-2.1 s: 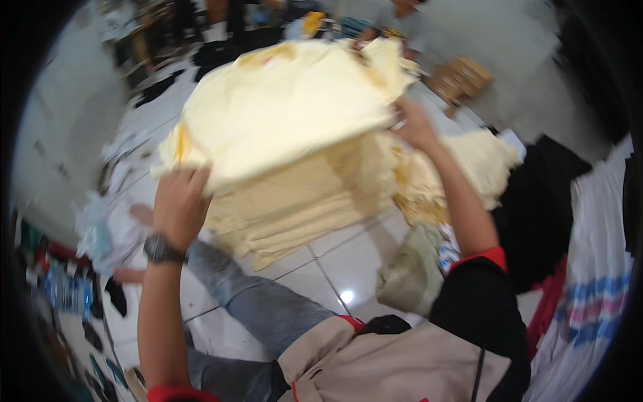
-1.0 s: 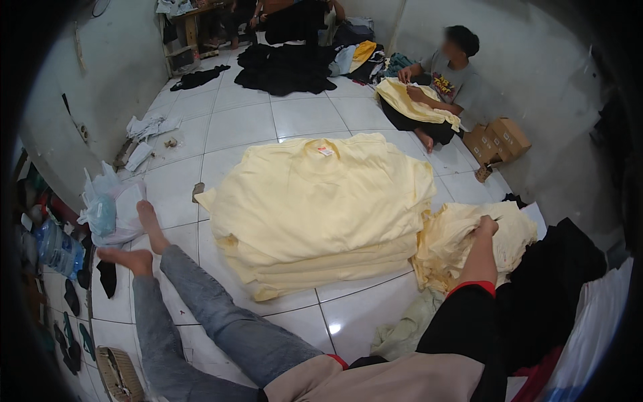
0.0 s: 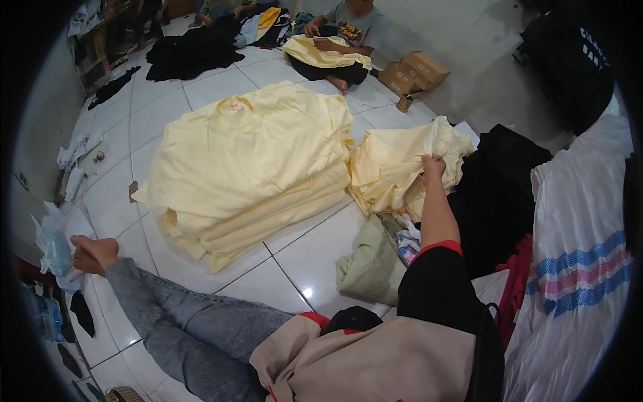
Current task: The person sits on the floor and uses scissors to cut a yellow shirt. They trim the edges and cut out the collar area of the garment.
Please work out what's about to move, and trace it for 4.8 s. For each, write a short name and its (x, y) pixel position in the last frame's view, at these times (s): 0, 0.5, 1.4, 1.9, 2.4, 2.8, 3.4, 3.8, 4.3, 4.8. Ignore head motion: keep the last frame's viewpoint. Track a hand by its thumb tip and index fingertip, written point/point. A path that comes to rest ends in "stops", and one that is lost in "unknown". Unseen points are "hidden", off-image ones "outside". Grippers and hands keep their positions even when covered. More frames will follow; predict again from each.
pale yellow T-shirt: (410, 161) (417, 166) (410, 167) (420, 174) (417, 136) (297, 169) (171, 300) hidden outside (159, 401)
thread snips with red handle: hidden (458, 123) (384, 194) (411, 155) (453, 84) (520, 21) (397, 24) (235, 95) (134, 192) (120, 279)
left hand: (96, 243)/(89, 241) (124, 378)/(119, 373) (125, 377)/(115, 370) (89, 240)/(76, 238) (109, 347)/(100, 344) (114, 335)/(96, 318) (206, 286)/(186, 240) (99, 366)/(94, 363) unknown
right hand: (421, 155)/(431, 157) (457, 131)/(459, 127) (377, 197)/(392, 190) (430, 161)/(438, 158) (437, 72)/(451, 73) outside unknown

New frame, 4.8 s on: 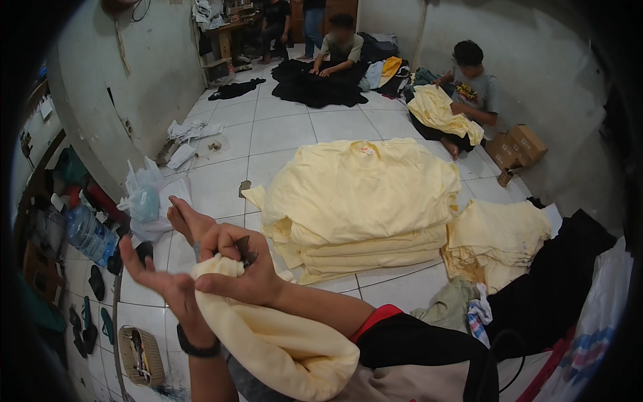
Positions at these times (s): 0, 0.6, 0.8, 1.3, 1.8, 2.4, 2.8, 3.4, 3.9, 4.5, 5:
pale yellow T-shirt: (281, 342) (188, 275) (208, 307) (237, 320) (230, 321) (226, 326) (226, 322) (224, 324) (224, 324) (228, 323) (223, 322)
thread snips with red handle: (245, 251) (267, 150) (291, 230) (307, 276) (325, 313) (280, 337) (256, 357) (246, 361) (246, 361) (247, 361) (261, 354)
left hand: (183, 286)/(126, 242) (183, 340)/(179, 328) (145, 305)/(128, 288) (289, 365)/(270, 345) (278, 353)/(271, 342) (213, 375)/(209, 365) (242, 367)/(235, 364) (237, 370)/(234, 370) (238, 370)/(235, 371) (223, 385)/(222, 386) (237, 369)/(232, 371)
right hand: (196, 280)/(233, 257) (183, 145)/(242, 169) (174, 166)/(205, 163) (288, 280)/(297, 277) (305, 320)/(307, 310) (277, 352)/(265, 333) (261, 361)/(246, 350) (261, 363)/(242, 354) (265, 366)/(245, 354) (270, 364)/(249, 355) (266, 360)/(251, 347)

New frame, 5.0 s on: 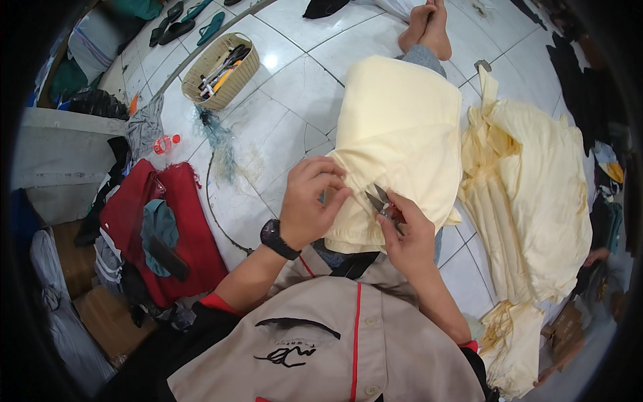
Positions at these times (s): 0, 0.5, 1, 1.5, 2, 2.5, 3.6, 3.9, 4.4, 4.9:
thread snips with red handle: (387, 208) (391, 217) (435, 186) (400, 195) (401, 195) (378, 184) (381, 187) (380, 185) (404, 183) (380, 190)
left hand: (343, 190)/(338, 186) (301, 174)/(303, 149) (347, 157)/(347, 141) (364, 167)/(363, 162) (365, 173)/(368, 163) (359, 173)/(362, 168) (363, 174)/(367, 168) (333, 169)/(332, 164) (348, 171)/(348, 159) (358, 161)/(352, 163)
right hand: (381, 217)/(389, 192) (383, 215)/(383, 198) (417, 191)/(433, 169) (394, 203)/(403, 179) (393, 205)/(403, 181) (389, 214)/(390, 180) (390, 211)/(392, 181) (388, 211)/(393, 182) (393, 189)/(399, 173) (383, 206)/(389, 177)

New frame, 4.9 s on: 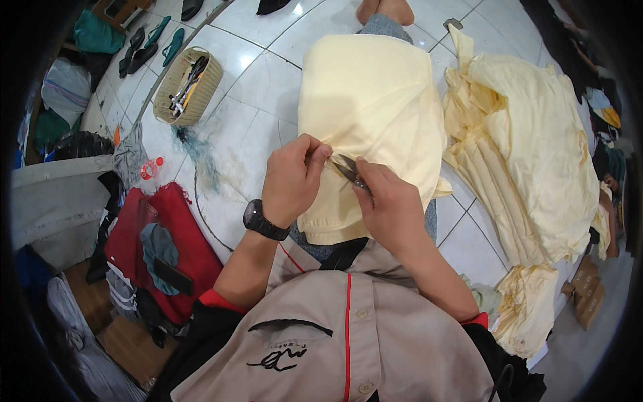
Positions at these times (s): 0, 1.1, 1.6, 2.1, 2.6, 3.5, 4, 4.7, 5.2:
pale yellow T-shirt: (372, 125) (356, 141) (372, 129) (378, 129) (375, 134) (381, 119) (367, 135) (386, 128) (378, 130)
thread snips with red handle: (354, 174) (442, 127) (458, 236) (426, 176) (453, 179) (432, 216) (456, 191) (424, 224) (429, 231)
left hand: (325, 148)/(320, 151) (387, 240)/(393, 232) (404, 228)/(396, 224) (343, 140)/(344, 111) (332, 145)/(335, 131) (388, 165)/(390, 148) (265, 86)/(261, 64) (396, 201)/(393, 190) (319, 138)/(326, 131)
right hand: (360, 190)/(360, 159) (418, 130)/(413, 109) (420, 229)/(445, 207) (396, 173)/(392, 172) (428, 172)/(426, 170) (407, 198)/(420, 181) (431, 177)/(428, 172) (394, 217)/(418, 193) (397, 217)/(414, 189)

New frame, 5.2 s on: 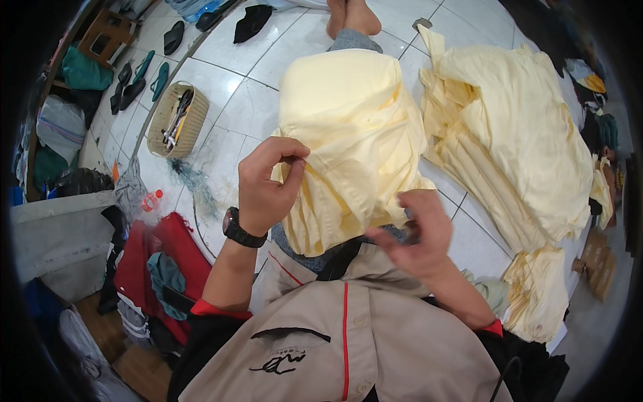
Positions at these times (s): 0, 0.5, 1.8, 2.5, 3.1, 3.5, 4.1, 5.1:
thread snips with red handle: (412, 231) (385, 191) (333, 184) (326, 183) (368, 192) (386, 194) (395, 160) (337, 172)
left hand: (297, 158)/(301, 151) (306, 174)/(304, 156) (305, 177)/(304, 175) (295, 176)/(300, 180) (209, 211)/(208, 207) (288, 175)/(290, 149) (330, 178)/(334, 160) (320, 165)/(321, 162)
right hand: (380, 222)/(390, 193) (367, 201)/(370, 174) (345, 198)/(337, 175) (346, 205)/(335, 174) (354, 203)/(355, 177) (361, 194)/(361, 185) (380, 170)/(388, 140) (356, 194)/(350, 167)

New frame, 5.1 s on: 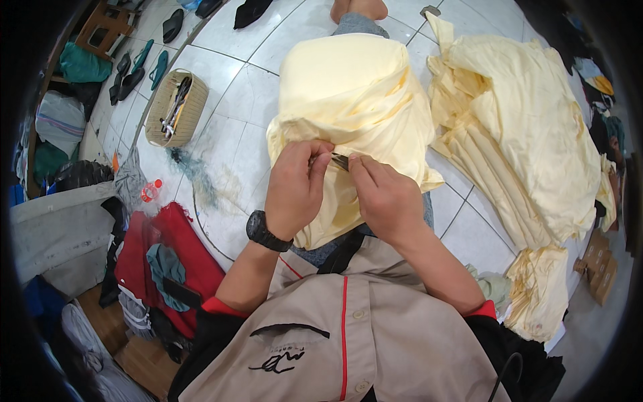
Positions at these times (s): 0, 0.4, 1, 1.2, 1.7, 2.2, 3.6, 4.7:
thread snips with red handle: (342, 162) (351, 163) (375, 163) (368, 169) (340, 167) (388, 173) (370, 195) (351, 181)
left hand: (323, 154)/(325, 150) (214, 186)/(210, 185) (335, 163)/(333, 157) (329, 166)/(325, 162) (326, 167)/(324, 165) (176, 188)/(171, 180) (306, 148)/(295, 110) (313, 176)/(314, 166)
right hand: (362, 185)/(355, 157) (367, 183)/(363, 159) (365, 172)/(371, 152) (363, 180)/(369, 157) (359, 191)/(354, 164) (376, 183)/(383, 153) (349, 196)/(359, 172) (350, 190)/(352, 167)

